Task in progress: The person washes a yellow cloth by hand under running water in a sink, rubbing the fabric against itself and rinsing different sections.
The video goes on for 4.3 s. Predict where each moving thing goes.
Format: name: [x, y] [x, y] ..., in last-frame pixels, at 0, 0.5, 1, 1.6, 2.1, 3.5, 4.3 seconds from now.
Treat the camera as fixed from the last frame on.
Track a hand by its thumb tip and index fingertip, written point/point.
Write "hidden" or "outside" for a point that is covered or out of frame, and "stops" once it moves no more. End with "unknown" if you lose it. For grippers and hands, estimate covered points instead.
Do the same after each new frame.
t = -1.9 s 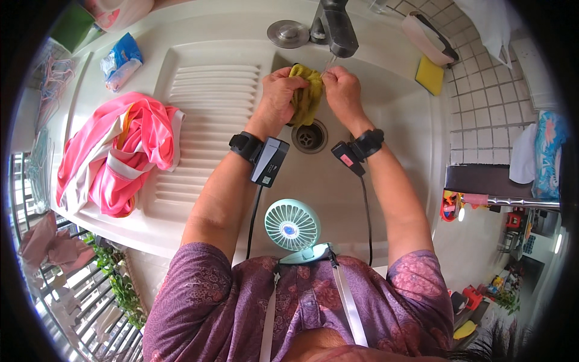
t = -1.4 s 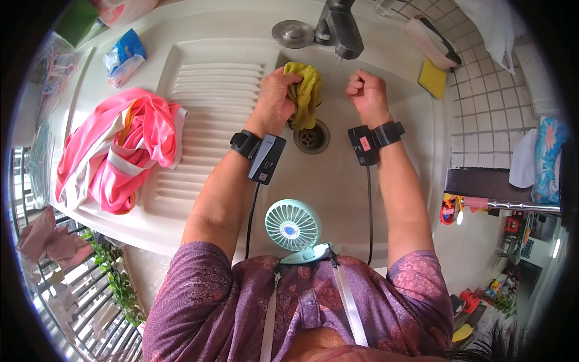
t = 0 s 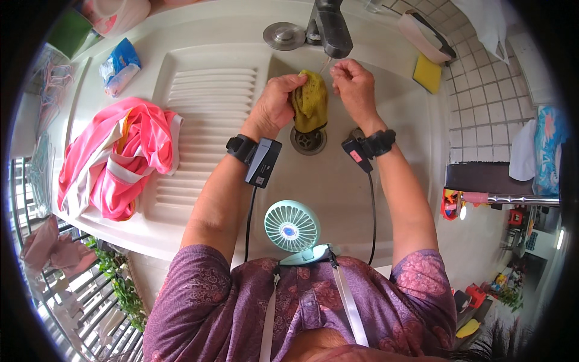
yellow cloth: [309, 100] [307, 100] [305, 99] [303, 99] [300, 97] [296, 92] [300, 99]
left hand: [301, 75]/[314, 79] [302, 76]/[308, 79] [299, 75]/[304, 77] [302, 77]/[307, 77] [298, 75]/[303, 73] [293, 77]/[296, 70] [302, 85]/[306, 79]
right hand: [332, 71]/[333, 72] [319, 80]/[321, 79] [331, 77]/[331, 79] [316, 81]/[320, 85] [331, 73]/[332, 78] [326, 74]/[330, 83] [318, 77]/[322, 81]

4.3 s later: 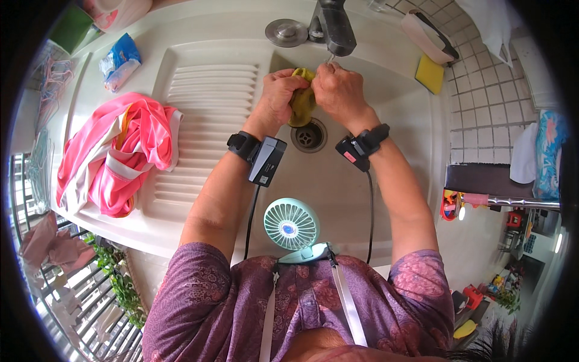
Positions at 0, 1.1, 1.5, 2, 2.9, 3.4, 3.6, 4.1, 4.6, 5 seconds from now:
yellow cloth: [302, 97] [304, 96] [302, 97] [297, 93] [299, 86] stops
left hand: [304, 82]/[308, 77] [304, 82]/[308, 77] [304, 83]/[306, 79] [296, 75]/[297, 71] [296, 70]/[296, 65] [303, 76]/[302, 68] stops
right hand: [321, 75]/[324, 79] [329, 74]/[330, 74] [319, 80]/[321, 79] [312, 66]/[318, 66] [327, 78]/[322, 74] [320, 77]/[316, 74] [318, 77]/[319, 76] [329, 70]/[334, 74] [322, 74]/[320, 74] [317, 75]/[318, 75]

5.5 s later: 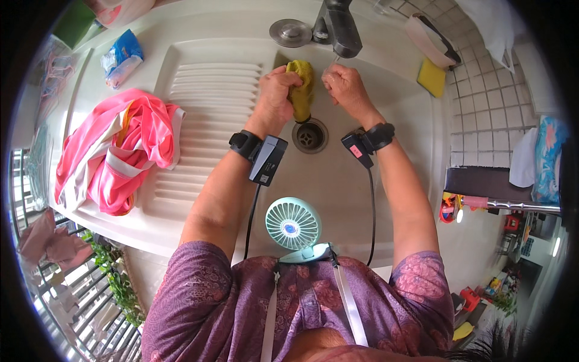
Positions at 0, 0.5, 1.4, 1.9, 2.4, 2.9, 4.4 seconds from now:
left hand: [299, 79]/[299, 70] [295, 75]/[293, 69] [308, 80]/[307, 70] [307, 84]/[309, 72] [307, 84]/[307, 75] [305, 86]/[308, 77] [302, 83]/[305, 71]

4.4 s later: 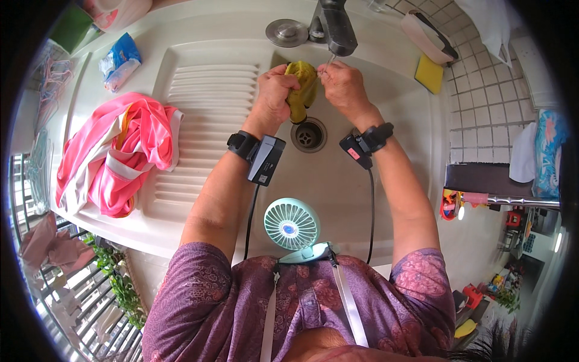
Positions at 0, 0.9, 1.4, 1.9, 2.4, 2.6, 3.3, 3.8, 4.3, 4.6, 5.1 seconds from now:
yellow cloth: [301, 90] [300, 89] [297, 88] [301, 88] [287, 92] [279, 92] [290, 87] stops
left hand: [299, 82]/[302, 70] [299, 81]/[299, 73] [293, 79]/[293, 70] [293, 79]/[295, 68] [276, 87]/[278, 79] [263, 79]/[268, 74] [277, 73]/[283, 63] [286, 76]/[290, 66] stops
right hand: [324, 72]/[322, 71] [324, 77]/[326, 78] [317, 73]/[315, 75] [322, 71]/[321, 75] [320, 77]/[335, 82] [306, 73]/[317, 78] [311, 68]/[323, 77] [322, 74]/[320, 77] [326, 70]/[323, 78] [324, 72]/[319, 76] [322, 72]/[323, 81]

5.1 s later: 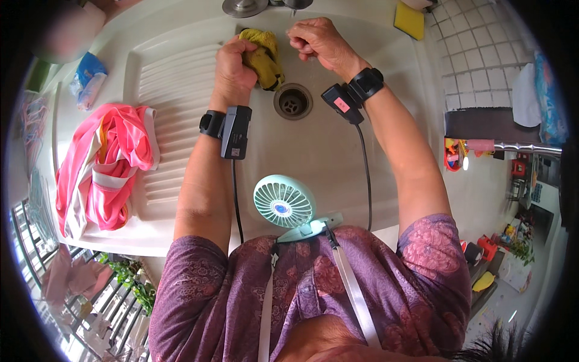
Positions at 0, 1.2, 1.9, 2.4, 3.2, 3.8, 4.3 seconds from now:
metal drain strainer basket: hidden hidden [292, 67] [331, 62] [341, 70] stops
right hand: [290, 34]/[293, 42] [334, 90]/[335, 85] [322, 70]/[316, 72] [347, 70]/[344, 70] [295, 122]/[297, 103] [299, 44]/[293, 43] [287, 44]/[283, 42]

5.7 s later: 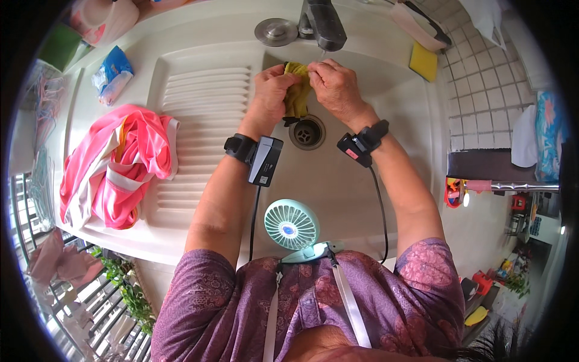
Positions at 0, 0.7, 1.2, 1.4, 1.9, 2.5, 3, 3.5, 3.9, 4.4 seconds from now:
left hand: [296, 76]/[300, 69] [302, 80]/[304, 79] [287, 73]/[287, 68] [284, 72]/[283, 67] [281, 70]/[278, 69] [279, 71]/[278, 67] [281, 70]/[277, 69] [282, 70]/[280, 67] [283, 71]/[281, 67] [289, 72]/[290, 68]
right hand: [314, 72]/[310, 67] [316, 74]/[319, 73] [310, 71]/[312, 80] [309, 71]/[311, 83] [316, 76]/[308, 77] [315, 74]/[305, 80] [316, 76]/[314, 82] [309, 98]/[310, 98] [312, 76]/[312, 75] [305, 75]/[304, 73]

